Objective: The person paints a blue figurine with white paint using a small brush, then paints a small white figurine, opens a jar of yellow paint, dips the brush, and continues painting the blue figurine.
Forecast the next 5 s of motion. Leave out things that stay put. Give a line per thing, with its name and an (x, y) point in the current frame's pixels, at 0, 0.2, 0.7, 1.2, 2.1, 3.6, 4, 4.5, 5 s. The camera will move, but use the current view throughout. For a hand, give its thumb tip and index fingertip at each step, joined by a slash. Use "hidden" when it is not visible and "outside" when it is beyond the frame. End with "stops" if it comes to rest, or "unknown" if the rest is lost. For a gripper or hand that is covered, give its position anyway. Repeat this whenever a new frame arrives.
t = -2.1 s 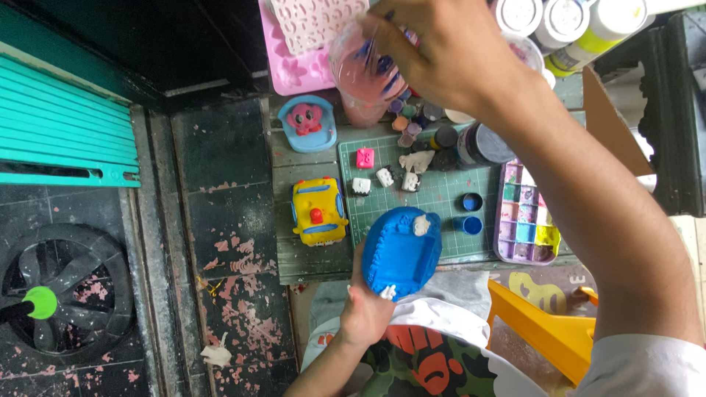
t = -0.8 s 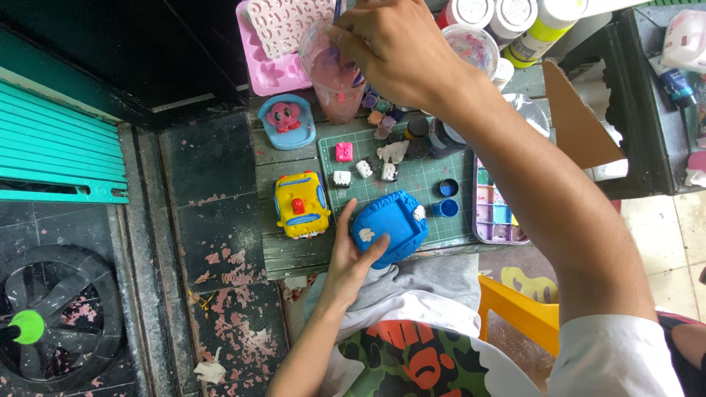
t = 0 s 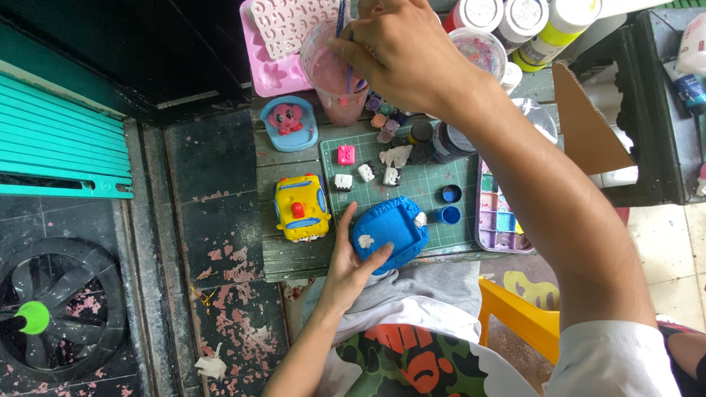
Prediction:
crumpled white tissue: (396, 157) (396, 157) (396, 157) (396, 157) (396, 157) (396, 157) (391, 169) (385, 184) (373, 202)
left hand: (389, 249)/(356, 204) (390, 250)/(355, 204) (391, 252)/(354, 205) (393, 253)/(347, 204) (401, 265)/(349, 208) (404, 217)/(388, 188) (400, 127)/(398, 123) (398, 178)/(390, 166) (389, 199)/(364, 201)
right hand: (345, 50)/(355, 55) (344, 50)/(355, 53) (344, 50)/(364, 59) (346, 50)/(357, 54) (349, 56)/(358, 58) (335, 42)/(360, 55) (328, 38)/(346, 51) (349, 38)/(350, 33) (345, 32)/(353, 35)

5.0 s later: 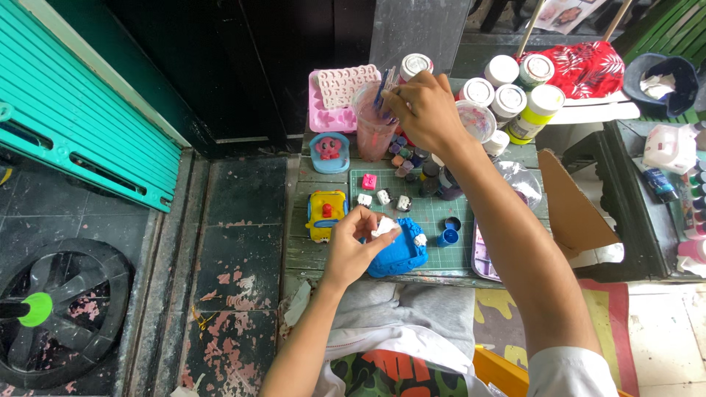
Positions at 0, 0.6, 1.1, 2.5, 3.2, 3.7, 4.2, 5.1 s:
thin blue paintbrush: (382, 90) (382, 88) (383, 89) hidden (409, 235) (412, 260) (421, 285) (434, 303)
crumpled white tissue: (385, 227) (385, 235) (386, 236) (376, 210) (383, 232) (386, 251) (397, 268) (404, 287)
left hand: (398, 232)/(377, 231) (398, 245)/(394, 223) (397, 246)/(394, 226) (375, 221)/(372, 200) (388, 250)/(378, 212) (391, 268)/(387, 231) (399, 278)/(401, 250) (407, 299)/(412, 264)
right hand: (382, 97)/(387, 101) (377, 94)/(383, 96) (377, 93)/(384, 99) (448, 146)/(438, 123) (444, 258)/(437, 243) (437, 280)/(431, 269) (445, 299)/(434, 302) (447, 317)/(449, 313)

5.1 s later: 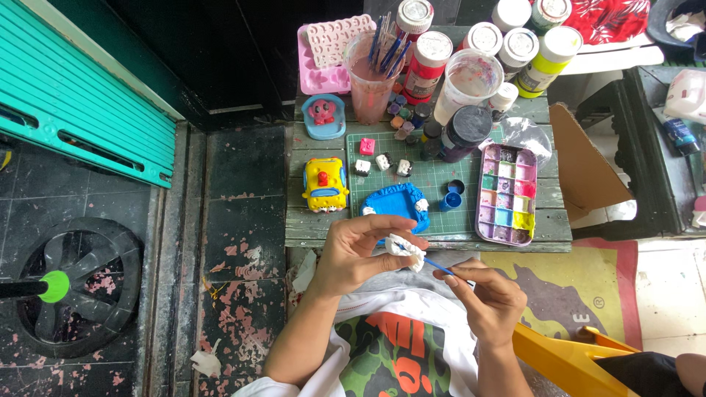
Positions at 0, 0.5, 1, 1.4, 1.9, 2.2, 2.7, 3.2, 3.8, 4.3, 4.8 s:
crumpled white tissue: (405, 251) (403, 252) (404, 257) (406, 257) (407, 259) (410, 260) (412, 256) (405, 249) (399, 236) (407, 248) (405, 250)
left hand: (409, 263)/(414, 228) (407, 264)/(410, 232) (408, 269)/(411, 239) (409, 268)/(413, 239) (410, 270)/(415, 240) (407, 276)/(416, 236) (409, 267)/(409, 230) (412, 261)/(399, 223) (402, 247)/(386, 210) (409, 260)/(393, 213) (412, 263)/(394, 217)
right hand: (450, 279)/(453, 275) (447, 275)/(453, 273) (449, 279)/(439, 293) (448, 283)/(444, 283) (446, 278)/(439, 287) (451, 281)/(439, 298) (448, 280)/(435, 294) (446, 288)/(438, 292) (456, 292)/(463, 290) (450, 285)/(448, 287) (444, 289)/(434, 294)

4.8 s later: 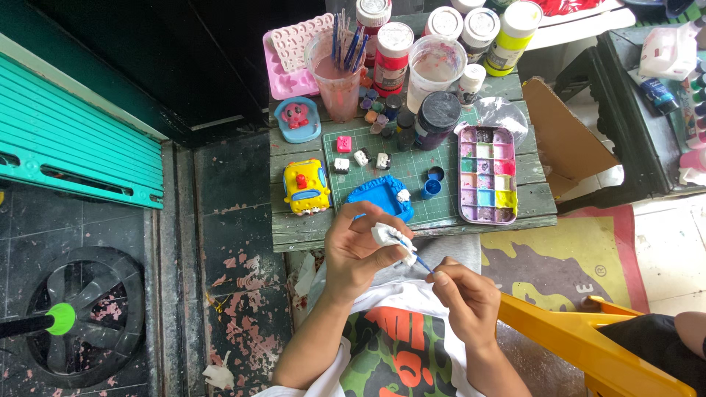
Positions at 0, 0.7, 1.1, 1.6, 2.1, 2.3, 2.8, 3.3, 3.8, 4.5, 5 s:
thin blue paintbrush: (422, 264) (424, 273) (425, 269) (413, 273) (422, 262) (417, 267) (416, 267) (411, 265) (412, 269) (420, 280) (419, 279)
crumpled white tissue: (394, 241) (393, 250) (394, 250) (387, 250) (394, 241) (394, 242) (390, 246) (390, 245) (393, 248) (402, 258) (401, 260)
left hand: (402, 253)/(379, 210) (404, 266)/(378, 226) (406, 264)/(379, 228) (399, 264)/(376, 229) (404, 252)/(373, 226) (403, 251)/(373, 222) (400, 258)/(366, 223) (396, 254)/(367, 222) (399, 260)/(374, 221) (399, 264)/(373, 223) (401, 267)/(376, 225)
right hand: (440, 276)/(431, 282) (433, 281)/(427, 276) (433, 272)/(438, 264) (429, 284)/(419, 300) (426, 268)/(432, 263) (424, 273)/(418, 270) (418, 273)/(416, 270) (425, 275)/(415, 291) (428, 280)/(434, 304) (433, 287)/(420, 305) (431, 290)/(416, 294)

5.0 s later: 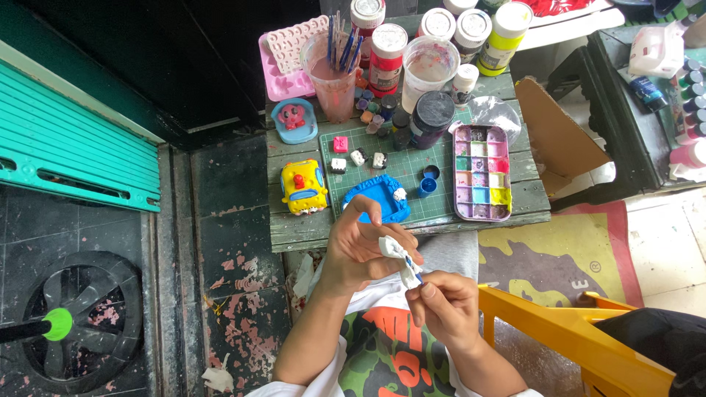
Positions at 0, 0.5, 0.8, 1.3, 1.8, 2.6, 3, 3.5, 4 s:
thin blue paintbrush: (417, 277) (423, 266) (424, 267) (420, 264) (422, 263) (427, 276) (419, 280) (404, 274) (412, 269)
crumpled white tissue: (398, 258) (399, 251) (398, 248) (396, 243) (402, 253) (401, 259) (391, 258) (380, 256) (390, 254)
right hand: (429, 288)/(414, 292) (425, 274)/(421, 269) (424, 273)/(424, 265) (424, 275)/(421, 270) (423, 276)/(424, 269) (429, 273)/(436, 267) (418, 281)/(421, 269) (409, 282)/(410, 275) (413, 278)/(418, 270)

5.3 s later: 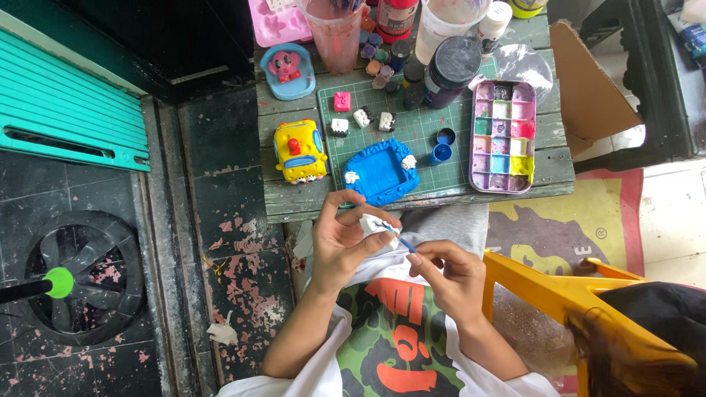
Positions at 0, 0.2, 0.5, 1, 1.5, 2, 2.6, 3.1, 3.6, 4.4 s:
thin blue paintbrush: (407, 245) (409, 242) (471, 165) outside outside outside outside outside outside (379, 3)
crumpled white tissue: (379, 228) (379, 226) (369, 211) (380, 210) (375, 208) (375, 214) (377, 209) (379, 211) (369, 194) (353, 171)
left hand: (386, 238)/(362, 199) (384, 233)/(359, 196) (377, 218)/(356, 190) (380, 215)/(375, 193) (371, 212)/(370, 187) (380, 225)/(372, 194) (381, 209)/(379, 196) (383, 211)/(383, 199) (374, 209)/(369, 182) (339, 188)/(348, 163)
right hand: (413, 259)/(415, 253) (416, 253)/(422, 247) (475, 181)/(473, 163) outside outside outside outside outside outside (409, 34)/(398, 13)

